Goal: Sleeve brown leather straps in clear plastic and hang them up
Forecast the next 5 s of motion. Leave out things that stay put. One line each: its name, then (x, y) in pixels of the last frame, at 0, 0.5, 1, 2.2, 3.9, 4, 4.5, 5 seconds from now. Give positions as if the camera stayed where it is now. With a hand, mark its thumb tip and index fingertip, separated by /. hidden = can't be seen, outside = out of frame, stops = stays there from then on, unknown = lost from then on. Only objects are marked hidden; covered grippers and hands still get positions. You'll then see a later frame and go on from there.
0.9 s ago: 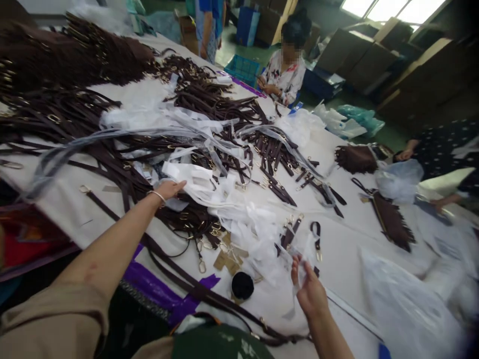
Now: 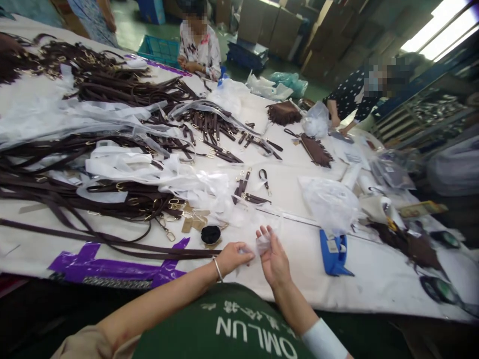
brown leather strap with gold clasps: (150, 249) (188, 254) (207, 256) (172, 257) (188, 266) (189, 262) (186, 260) (185, 261)
long clear plastic sleeve: (260, 242) (313, 254) (314, 246) (226, 262) (294, 243) (293, 239) (300, 251) (289, 248)
left hand: (257, 258)/(253, 258) (280, 256)/(278, 254) (305, 256)/(297, 257) (222, 273)/(217, 276) (288, 251)/(279, 251) (291, 253)/(282, 254) (291, 264)/(284, 252) (287, 259)/(277, 262)
right hand: (276, 235)/(271, 229) (321, 250)/(317, 253) (311, 242)/(306, 244) (216, 236)/(212, 236) unknown

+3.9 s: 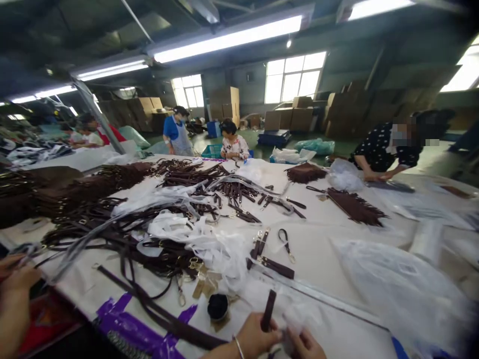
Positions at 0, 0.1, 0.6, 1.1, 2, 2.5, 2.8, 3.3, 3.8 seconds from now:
brown leather strap with gold clasps: (183, 329) (185, 323) (183, 315) (179, 318) (180, 320) (183, 319) (185, 317) (191, 321) (194, 317)
long clear plastic sleeve: (293, 321) (288, 312) (292, 331) (273, 320) (277, 318) (286, 323) (293, 327) (294, 326) (295, 319)
left hand: (283, 330)/(275, 331) (283, 332)/(277, 334) (266, 341)/(271, 326) (264, 333)/(260, 340) outside/(261, 357) (264, 347)/outside (268, 346)/(270, 355) (280, 353)/outside (278, 340)/(278, 318)

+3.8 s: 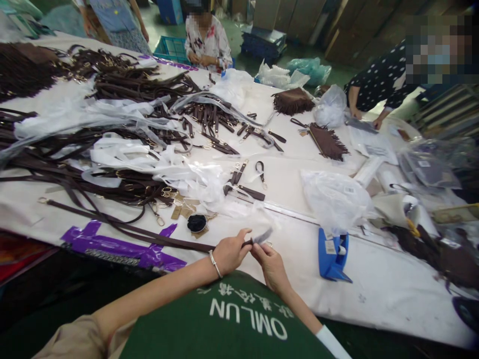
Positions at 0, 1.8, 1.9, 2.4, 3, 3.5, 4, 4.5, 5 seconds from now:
brown leather strap with gold clasps: (168, 241) (169, 254) (159, 252) (140, 242) (154, 245) (186, 256) (185, 250) (186, 246) (187, 256)
long clear plastic sleeve: (266, 232) (232, 264) (240, 256) (255, 245) (261, 263) (280, 265) (288, 254) (262, 237) (260, 246)
left hand: (250, 247)/(251, 233) (246, 262)/(251, 251) (244, 259)/(249, 246) (249, 259)/(253, 250) (249, 265)/(253, 258) (259, 276)/(265, 274) (264, 264)/(259, 267) (251, 261)/(250, 258) (255, 265)/(255, 269)
right hand: (256, 246)/(251, 245) (253, 259)/(250, 263) (260, 260)/(257, 261) (252, 249)/(257, 256) (261, 256)/(260, 259) (275, 262)/(265, 266) (269, 261)/(265, 262) (261, 258)/(260, 261) (256, 266)/(256, 269)

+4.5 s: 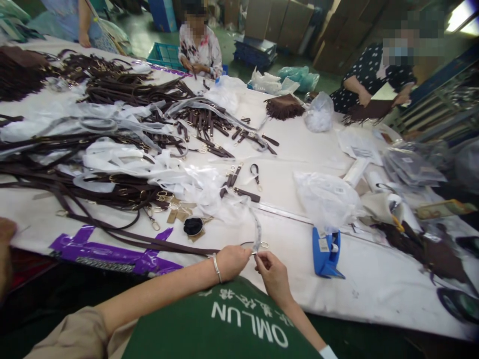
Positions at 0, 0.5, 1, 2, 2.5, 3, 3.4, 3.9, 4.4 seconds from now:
brown leather strap with gold clasps: (183, 249) (184, 259) (191, 252) (206, 263) (250, 272) stops
brown leather strap with gold clasps: (153, 245) (153, 245) (153, 245) (153, 245) (153, 245) (176, 248) (186, 253) (185, 240) (148, 245)
long clear plastic sleeve: (258, 234) (256, 242) (270, 238) (257, 246) (307, 252) (300, 243) (292, 247) stops
long clear plastic sleeve: hidden hidden hidden hidden hidden (239, 192) (244, 193) (260, 221) (253, 232)
left hand: (248, 260)/(247, 258) (252, 264)/(253, 268) (251, 265)/(253, 262) (249, 269)/(250, 273) (251, 271)/(260, 273) (252, 246)/(253, 243) (240, 245)/(242, 241) (264, 233)/(258, 234) (232, 245)/(238, 237)
right hand: (257, 257)/(257, 260) (253, 265)/(253, 269) (260, 261)/(258, 265) (265, 264)/(253, 276) (304, 246)/(300, 242) (293, 239)/(291, 239) (256, 205)/(257, 204) (270, 228)/(268, 229) (257, 232)/(256, 234)

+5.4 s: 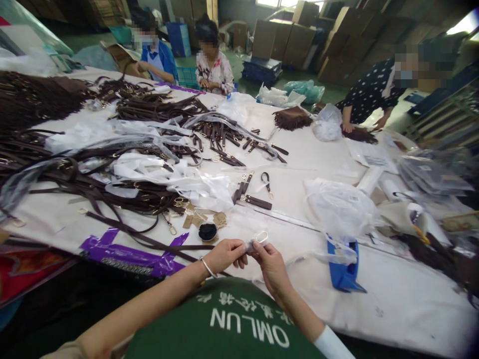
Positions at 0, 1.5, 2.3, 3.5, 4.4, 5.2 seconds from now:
brown leather strap with gold clasps: (161, 246) (161, 244) (162, 248) (167, 246) (169, 250) (171, 253)
long clear plastic sleeve: (258, 239) (253, 238) (260, 233) (248, 231) (254, 230) (240, 237)
left hand: (248, 247)/(247, 259) (246, 249)/(251, 242) (242, 253)/(242, 258) (245, 260)/(241, 256) (242, 255)/(242, 254) (239, 265)/(242, 260)
right hand: (258, 242)/(254, 243) (257, 243)/(251, 247) (256, 245)/(251, 249) (255, 251)/(253, 248) (251, 246)/(252, 250) (246, 252)/(250, 256)

